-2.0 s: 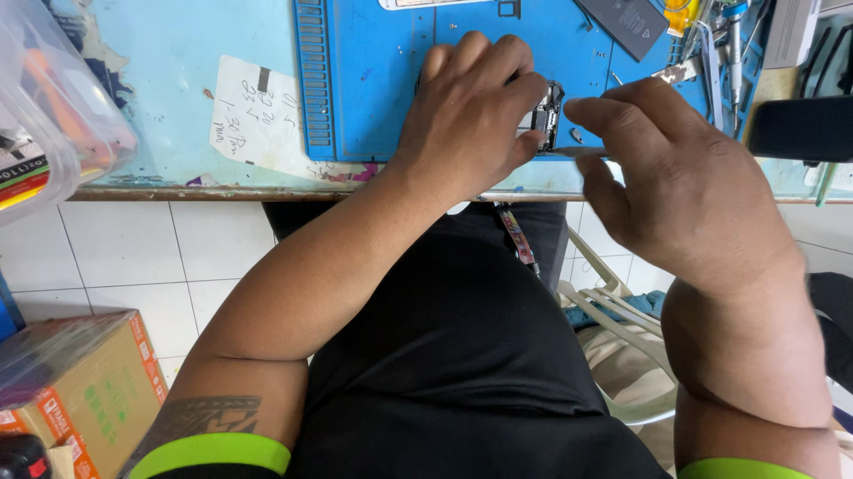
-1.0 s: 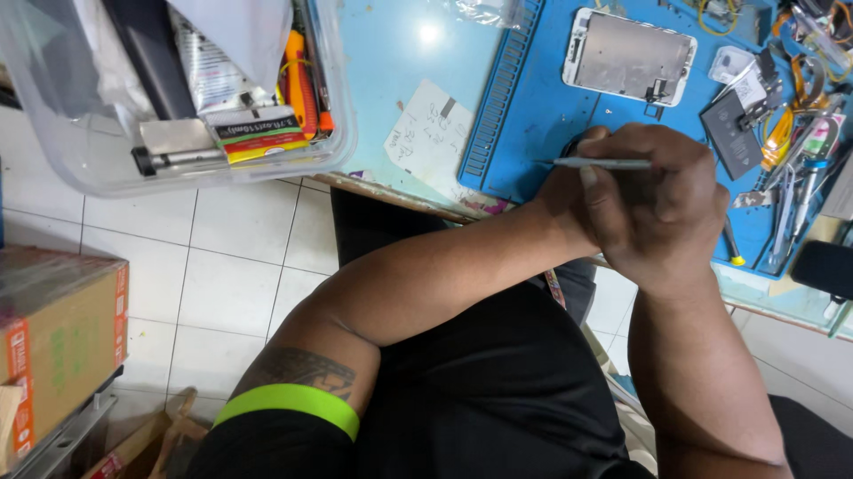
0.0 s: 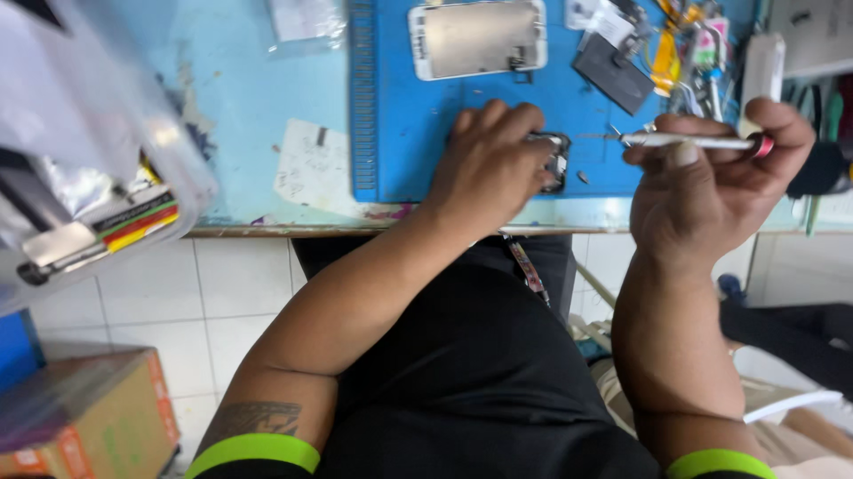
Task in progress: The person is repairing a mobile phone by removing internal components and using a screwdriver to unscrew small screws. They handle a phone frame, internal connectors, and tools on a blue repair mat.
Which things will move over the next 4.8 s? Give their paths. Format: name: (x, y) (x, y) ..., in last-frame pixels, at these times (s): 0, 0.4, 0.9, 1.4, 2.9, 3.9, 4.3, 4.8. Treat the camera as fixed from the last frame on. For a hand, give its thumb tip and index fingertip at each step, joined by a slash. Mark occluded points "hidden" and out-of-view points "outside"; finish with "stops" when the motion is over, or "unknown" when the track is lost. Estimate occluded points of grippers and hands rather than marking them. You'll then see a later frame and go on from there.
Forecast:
silver precision screwdriver with red cap: (686, 141) (686, 170) (681, 186) (697, 204) (675, 224) (675, 222) (673, 220) (669, 204)
left hand: (551, 175)/(551, 159) (554, 138)/(569, 123) (613, 187)/(613, 170) (602, 190)/(596, 185) (587, 190)/(578, 189) (584, 192)/(578, 189) (586, 200)/(581, 197) (580, 198)/(571, 193)
right hand: (686, 144)/(755, 114) (694, 172)/(747, 157) (687, 188)/(738, 174) (692, 204)/(758, 194) (660, 222)/(730, 221) (652, 223)/(719, 214) (650, 217)/(719, 204) (628, 204)/(748, 189)

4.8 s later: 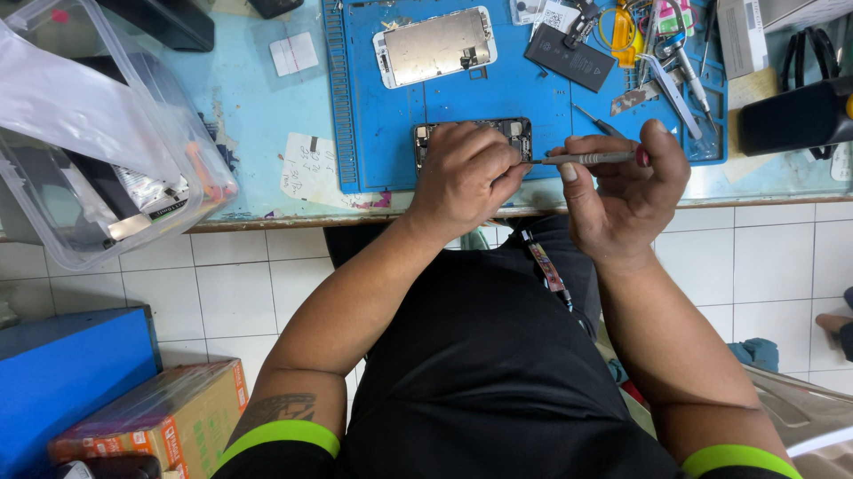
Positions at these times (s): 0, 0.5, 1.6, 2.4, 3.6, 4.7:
silver precision screwdriver with red cap: (593, 158) (580, 159) (546, 165) (549, 163) (699, 146) (666, 159)
small clear plastic case: (525, 9) hidden hidden hidden hidden outside
left hand: (528, 172)/(515, 168) (487, 174)/(488, 166) (425, 164)/(420, 164) (391, 158)/(385, 150) (395, 145)/(393, 141) (518, 24)/outside
right hand: (566, 168)/(648, 127) (562, 169)/(621, 126) (531, 171)/(564, 131) (547, 172)/(579, 127) (690, 145)/(754, 149) (688, 152)/(716, 167)

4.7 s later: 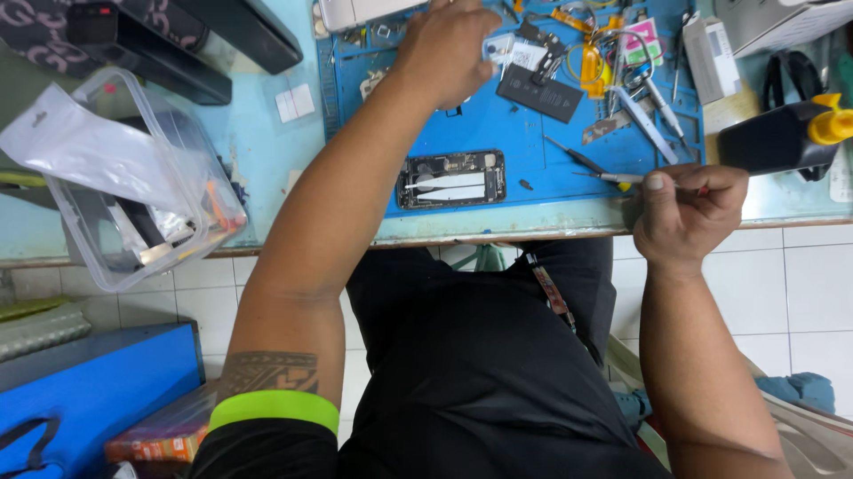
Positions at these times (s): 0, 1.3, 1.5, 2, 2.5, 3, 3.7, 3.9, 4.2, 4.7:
small clear plastic case: (497, 49) (448, 75) (448, 84) (446, 79) (453, 82) (448, 100) (465, 116) (468, 119) (493, 85) (489, 86)
left hand: (487, 66)/(493, 28) (437, 102)/(448, 65) (441, 107)/(448, 80) (430, 86)/(446, 76) (450, 90)/(450, 85) (446, 121)/(435, 96) (438, 123)/(450, 109) (439, 118)/(457, 102) (466, 90)/(477, 66) unknown

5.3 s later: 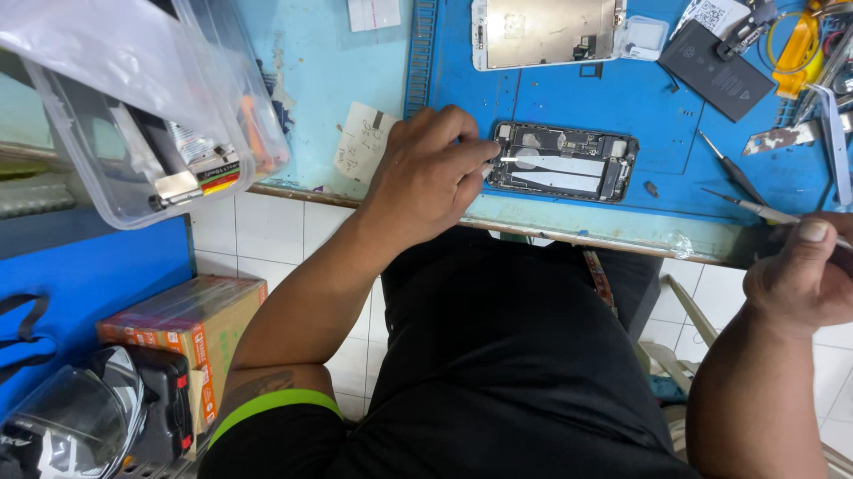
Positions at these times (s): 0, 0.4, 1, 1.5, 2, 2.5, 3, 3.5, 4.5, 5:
tiny white strip: (508, 158) (511, 160) (501, 144) (461, 121) stops
left hand: (480, 168)/(492, 153) (493, 164)/(494, 163) (482, 151)/(481, 150) (417, 134)/(430, 116) (435, 158)/(433, 140) (500, 194)/(496, 106) (502, 188)/(506, 128) (496, 170)/(498, 135) (488, 156)/(491, 134) (477, 150)/(486, 132)
right hand: (822, 223)/(791, 231) (825, 221)/(790, 230) (815, 225)/(817, 225) (821, 228)/(785, 237) (843, 224)/(805, 220) (823, 218)/(802, 218) unknown

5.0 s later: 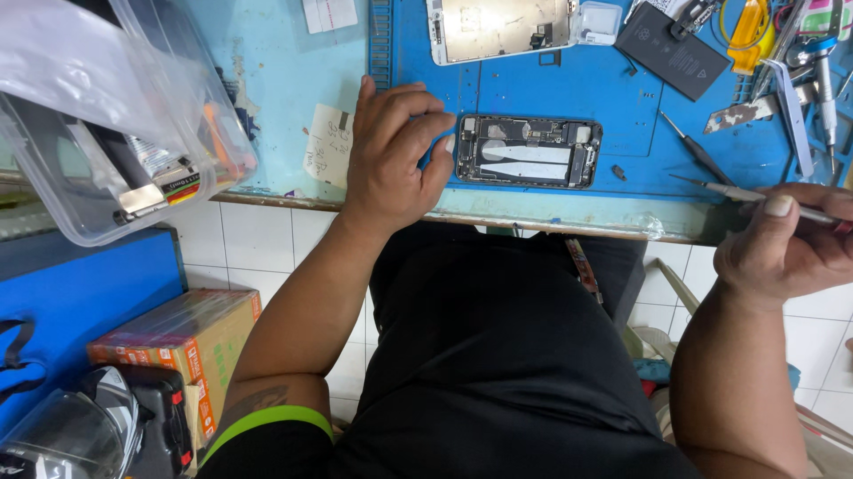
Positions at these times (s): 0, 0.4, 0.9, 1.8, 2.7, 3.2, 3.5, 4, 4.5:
small clear plastic case: (597, 23) (597, 23) (604, 24) hidden (412, 90) stops
left hand: (442, 143)/(448, 123) (442, 138)/(448, 129) (605, 2)/outside (491, 38)/(487, 27) (390, 131)/(390, 102) (396, 158)/(400, 149) (398, 163)/(403, 152) (422, 171)/(419, 159) (461, 191)/(459, 129)
right hand: (785, 194)/(802, 194) (780, 193)/(825, 197) (774, 189)/(822, 201) (784, 194)/(763, 198) (786, 189)/(766, 197) (788, 200)/(749, 217) (795, 194)/(754, 212) (804, 189)/(811, 188) (804, 184)/(763, 197)

